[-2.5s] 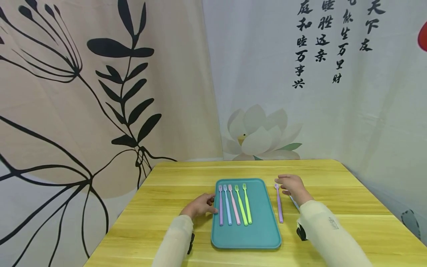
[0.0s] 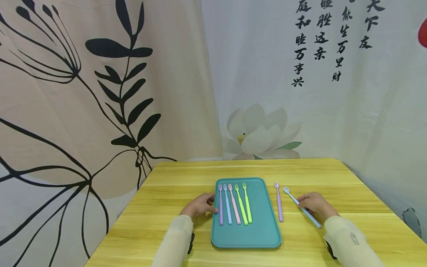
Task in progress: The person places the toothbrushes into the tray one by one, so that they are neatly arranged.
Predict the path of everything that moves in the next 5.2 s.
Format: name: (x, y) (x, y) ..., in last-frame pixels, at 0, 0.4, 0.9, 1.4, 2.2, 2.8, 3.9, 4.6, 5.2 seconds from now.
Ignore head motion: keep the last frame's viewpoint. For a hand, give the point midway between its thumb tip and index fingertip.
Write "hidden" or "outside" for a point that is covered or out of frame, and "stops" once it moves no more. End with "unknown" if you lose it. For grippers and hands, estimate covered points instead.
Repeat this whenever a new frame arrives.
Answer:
light blue toothbrush: (303, 208) (303, 205) (299, 200) (292, 192) (280, 191) (266, 192) (254, 200) stops
right hand: (294, 204) (294, 201) (292, 194) (286, 188) (274, 186) (260, 188) (249, 196) (250, 198) (256, 188)

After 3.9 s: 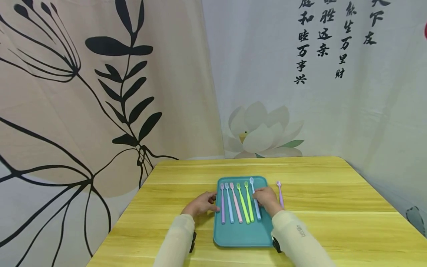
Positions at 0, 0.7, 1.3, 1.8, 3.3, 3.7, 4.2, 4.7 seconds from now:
right hand: (251, 195) (252, 197) (258, 187) (272, 182) (277, 198) (278, 198) (277, 194) (273, 190)

